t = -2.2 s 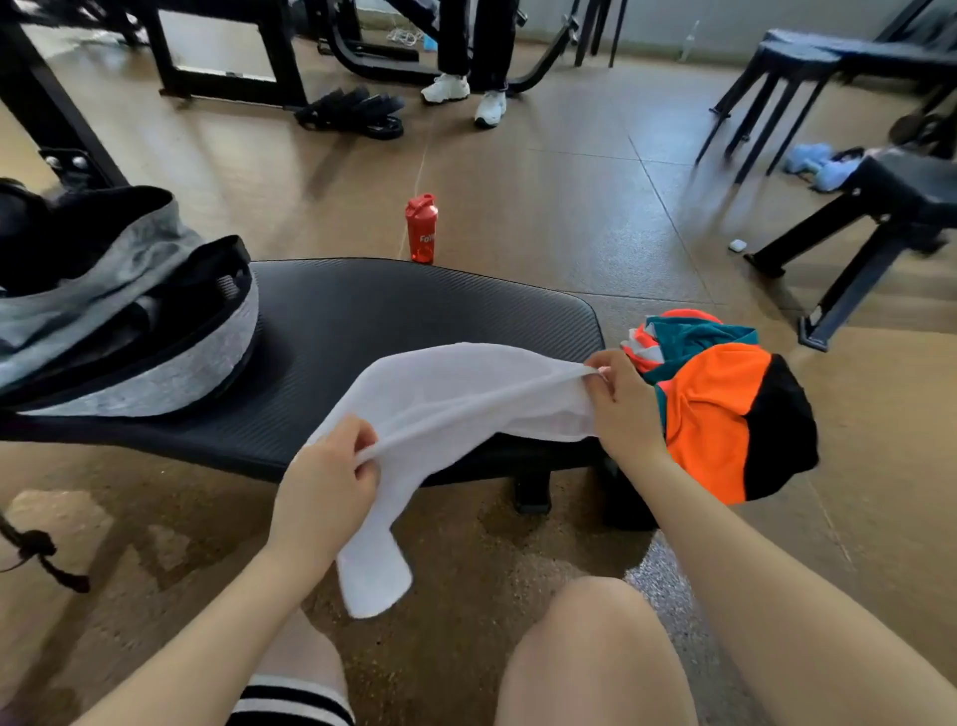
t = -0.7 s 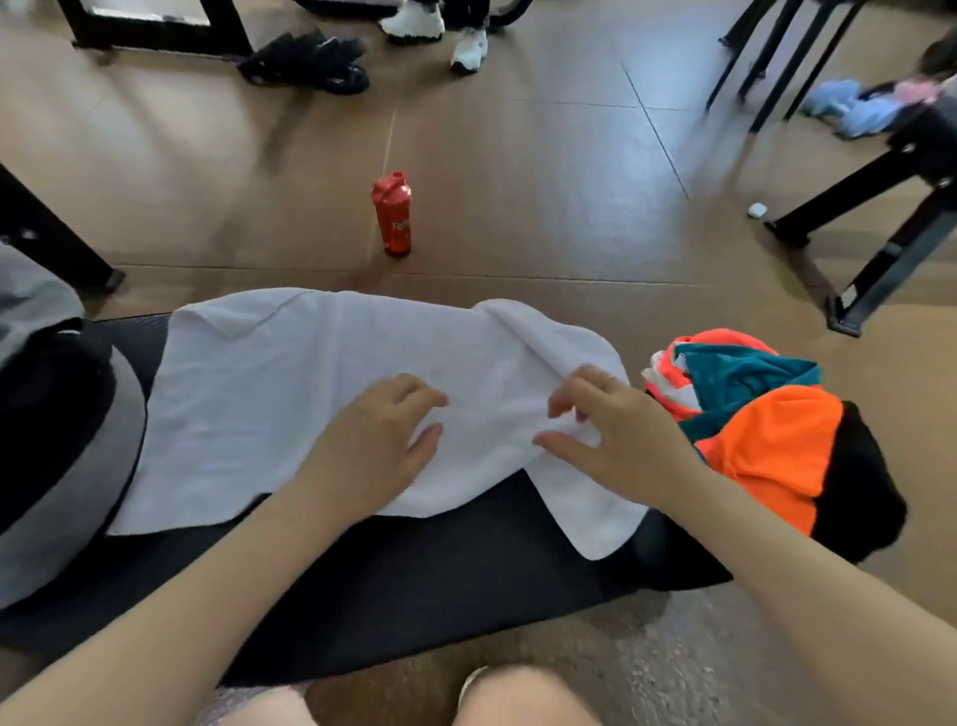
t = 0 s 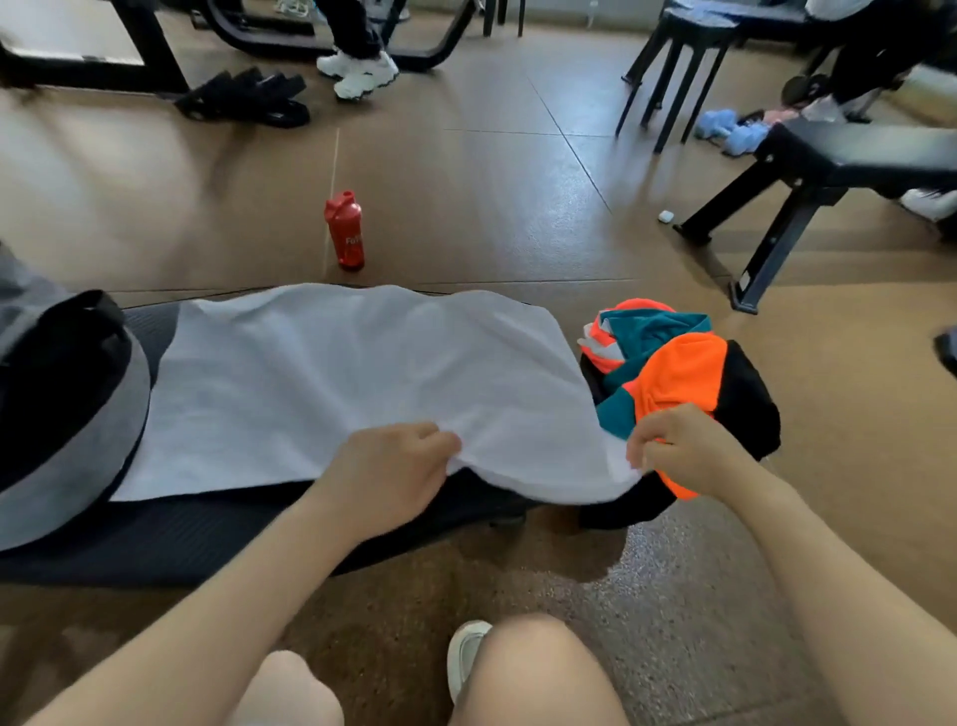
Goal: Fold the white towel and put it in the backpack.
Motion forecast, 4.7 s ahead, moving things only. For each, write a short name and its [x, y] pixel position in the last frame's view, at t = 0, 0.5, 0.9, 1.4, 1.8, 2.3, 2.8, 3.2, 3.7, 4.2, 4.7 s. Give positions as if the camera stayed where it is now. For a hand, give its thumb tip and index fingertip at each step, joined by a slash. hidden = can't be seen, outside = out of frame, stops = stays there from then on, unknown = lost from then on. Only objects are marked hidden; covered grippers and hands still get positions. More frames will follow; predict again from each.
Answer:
white towel: [374, 382] [409, 440] [388, 437] [386, 421] [279, 410] [395, 441] [414, 424] [466, 460] [444, 458] [433, 445] [424, 402]
left hand: [444, 459]/[450, 457] [207, 477]/[188, 467] [217, 507]/[163, 477] [134, 394]/[121, 413] outside [243, 406]/[222, 420] [566, 445]/[553, 449] [499, 358]/[502, 361] [382, 322]/[374, 321] [312, 305]/[318, 311] [287, 306]/[273, 278]
right hand: [643, 442]/[631, 462] [257, 373]/[249, 348] [255, 335]/[254, 341] [303, 230]/[292, 242] [127, 190]/[136, 192] [330, 266]/[333, 267] [556, 319]/[558, 316] [560, 346]/[559, 350] [546, 355]/[551, 353] [523, 303]/[516, 310] [483, 283]/[499, 272]

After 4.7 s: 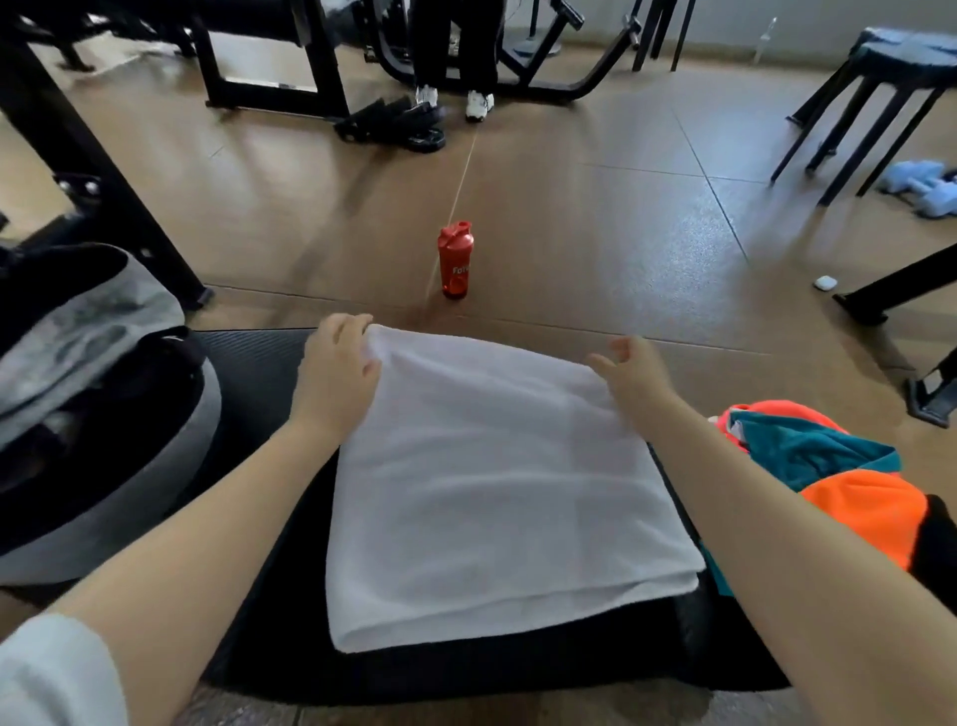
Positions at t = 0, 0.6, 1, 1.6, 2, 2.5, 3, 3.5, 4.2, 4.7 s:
white towel: [493, 486] [482, 491] [467, 515] [463, 574] [485, 534] [481, 547] [478, 549] [468, 545] [466, 564] [466, 563]
left hand: [368, 355]/[362, 322] [361, 590]/[363, 577] [317, 637]/[301, 654] [275, 676]/[291, 686] [398, 474]/[414, 445] [423, 406]/[421, 363] [441, 436]/[443, 375] [450, 437]/[425, 366] [286, 583]/[304, 558] [278, 701]/[272, 675]
right hand: [588, 358]/[609, 345] [670, 507]/[673, 499] [656, 551]/[673, 584] [667, 722]/[676, 679] [638, 454]/[629, 453] [592, 397]/[595, 393] [591, 393]/[588, 387] [494, 436]/[504, 387] [648, 612]/[669, 572] [651, 679]/[646, 653]

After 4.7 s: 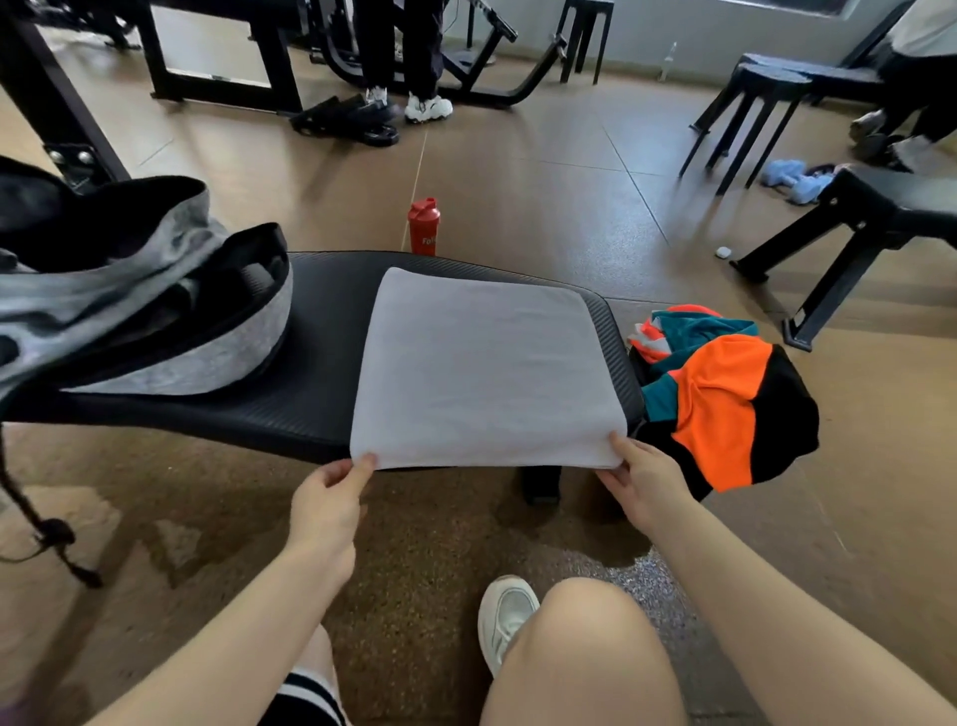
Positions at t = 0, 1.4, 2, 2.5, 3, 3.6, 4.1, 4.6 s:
white towel: [486, 374] [493, 319] [481, 315] [490, 318] [472, 302] [447, 311] [441, 309] [467, 302]
left hand: [373, 454]/[357, 458] [395, 249]/[392, 258] [462, 301]/[443, 273] [480, 311]/[444, 270] [535, 310]/[516, 281] [436, 290]/[425, 295] [405, 297]/[393, 302] [477, 346]/[478, 318]
right hand: [609, 436]/[604, 436] [581, 277]/[580, 285] [480, 310]/[480, 279] [561, 308]/[586, 301] [537, 289]/[547, 286] [455, 319]/[451, 279] [436, 331]/[445, 283] [494, 305]/[464, 273]

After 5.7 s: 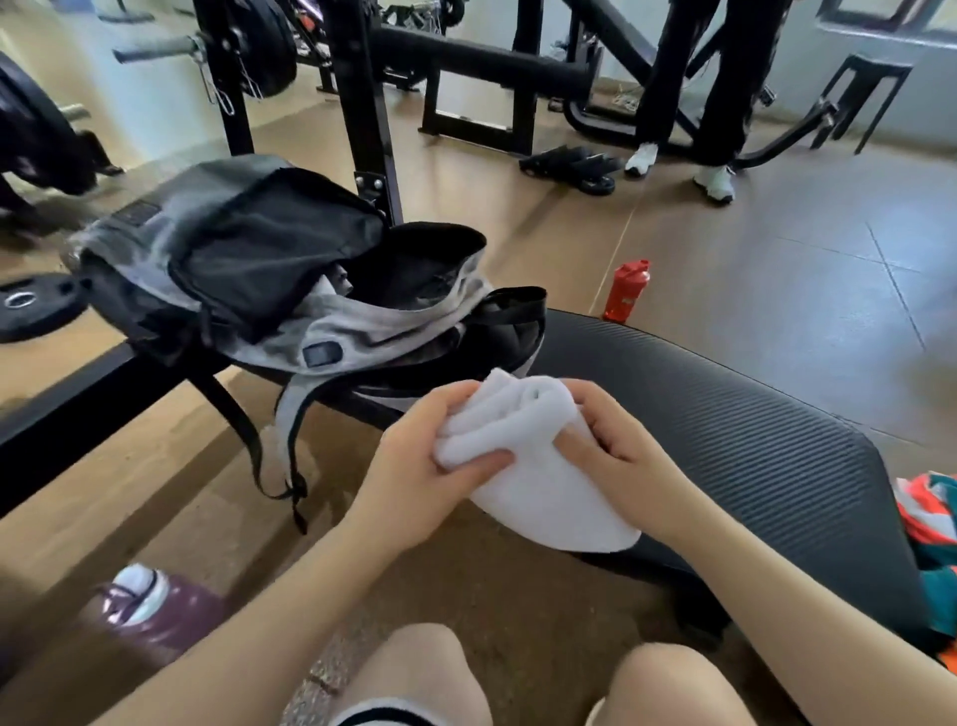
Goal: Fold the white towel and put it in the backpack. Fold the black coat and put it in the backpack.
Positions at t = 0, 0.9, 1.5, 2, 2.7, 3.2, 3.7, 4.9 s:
white towel: [531, 461] [425, 201] [357, 249] [339, 241] hidden hidden hidden hidden
black and orange coat: [948, 656] [948, 656] [948, 656] [948, 656] [948, 656] [948, 656] outside outside
gray and black backpack: [292, 284] [329, 352] [305, 282] [307, 205] hidden hidden hidden hidden
left hand: [513, 460]/[493, 384] [358, 262]/[337, 228] [282, 156]/[277, 156] [309, 183]/[303, 172] [457, 271]/[457, 232] [853, 531]/[871, 494] outside outside
right hand: [547, 426]/[527, 391] [410, 174]/[412, 179] [343, 225]/[370, 244] [346, 270]/[319, 221] [507, 309]/[506, 308] outside/[945, 614] outside outside

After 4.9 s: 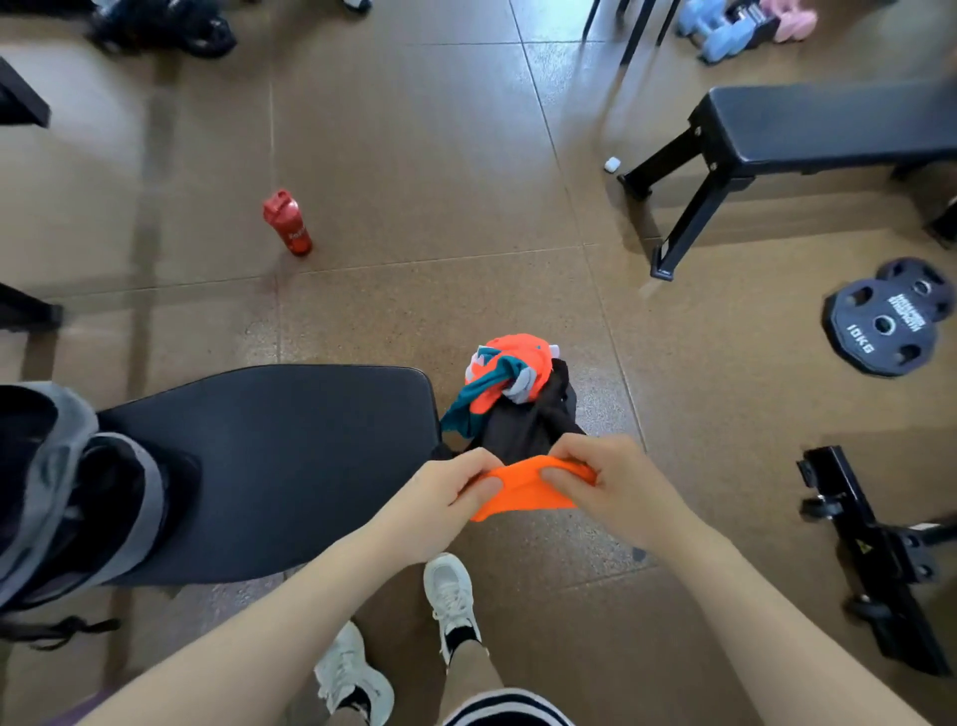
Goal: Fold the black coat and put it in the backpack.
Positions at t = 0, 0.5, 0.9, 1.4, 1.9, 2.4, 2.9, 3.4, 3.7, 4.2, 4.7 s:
black and orange coat: [523, 464] [345, 652] [282, 657] outside outside outside outside outside outside outside outside
left hand: [500, 478]/[508, 489] [349, 479]/[376, 499] [267, 555]/[257, 576] [241, 459]/[265, 487] [310, 486]/[292, 483] [403, 680]/[397, 573] [338, 595]/[385, 580] [375, 700]/[405, 623] [330, 553]/[383, 543] [372, 580]/[393, 563] [271, 545]/[263, 557]
right hand: [542, 471]/[552, 479] [450, 537]/[468, 544] [462, 428]/[444, 449] [456, 478]/[465, 416] [289, 673]/[345, 558] [469, 518]/[442, 504] [461, 611]/[463, 554] [501, 561]/[466, 571] [588, 541]/[569, 493] [464, 589]/[428, 588] [574, 465]/[571, 440]

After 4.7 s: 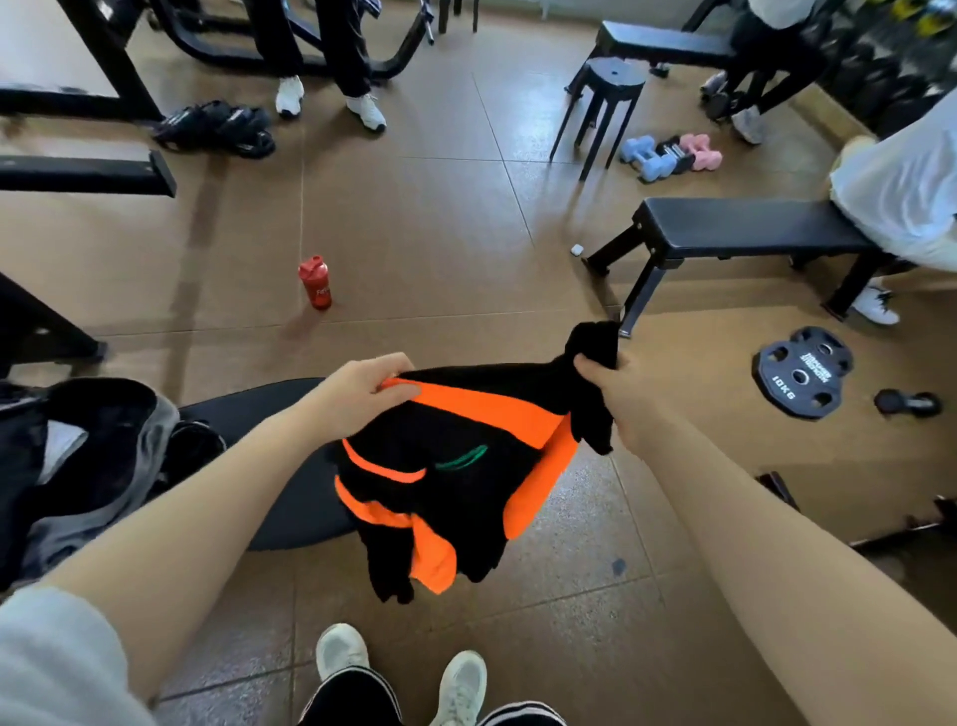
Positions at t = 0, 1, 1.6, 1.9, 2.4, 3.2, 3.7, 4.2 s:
black and orange coat: [464, 464] [440, 472] [468, 494] [413, 474] [343, 414] [358, 437] stops
left hand: [421, 387]/[418, 392] [417, 453]/[412, 428] [426, 484]/[428, 481] [347, 414]/[352, 419] [285, 336]/[286, 338] [398, 420]/[393, 396] [426, 435]/[395, 397] [402, 422]/[380, 404]
right hand: [573, 358]/[570, 353] [457, 416]/[457, 399] [542, 417]/[531, 407] [484, 384]/[474, 377] [386, 338]/[377, 335] [442, 401]/[443, 391] [431, 397]/[430, 388] [441, 388]/[438, 378]

